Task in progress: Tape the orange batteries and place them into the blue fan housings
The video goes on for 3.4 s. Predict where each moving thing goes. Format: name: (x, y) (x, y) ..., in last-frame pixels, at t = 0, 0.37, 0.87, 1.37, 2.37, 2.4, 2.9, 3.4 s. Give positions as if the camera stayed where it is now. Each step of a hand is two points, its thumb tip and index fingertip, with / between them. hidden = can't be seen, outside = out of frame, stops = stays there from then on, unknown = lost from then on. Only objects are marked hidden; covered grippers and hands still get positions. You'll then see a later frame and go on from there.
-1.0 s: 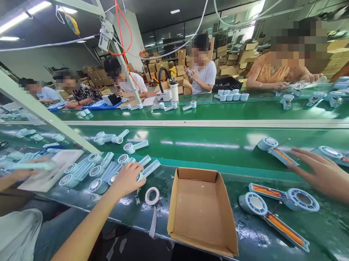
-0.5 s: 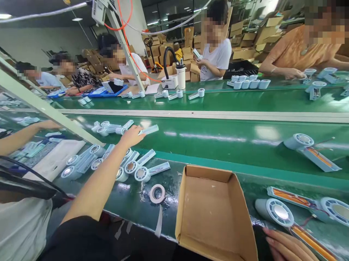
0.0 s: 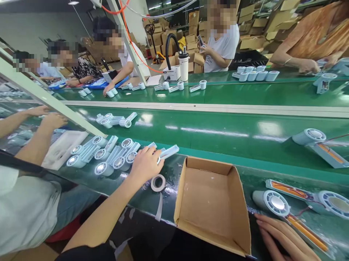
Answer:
light blue fan housing: (162, 157) (161, 160) (146, 152) (140, 154) (140, 154) (140, 154) (140, 154) hidden
light blue fan housing: (129, 120) (129, 120) (129, 120) (129, 120) (136, 121) (137, 121) (143, 124) (131, 166)
bunch of light blue fan housings: (112, 120) (112, 120) (112, 120) (112, 120) (124, 118) (126, 119) (98, 156) (69, 182)
left hand: (161, 159)/(161, 155) (159, 162)/(157, 160) (147, 155)/(146, 150) (107, 168)/(101, 161) (133, 126)/(133, 120) (133, 126)/(132, 120) (104, 168)/(102, 155) (97, 170)/(90, 163)

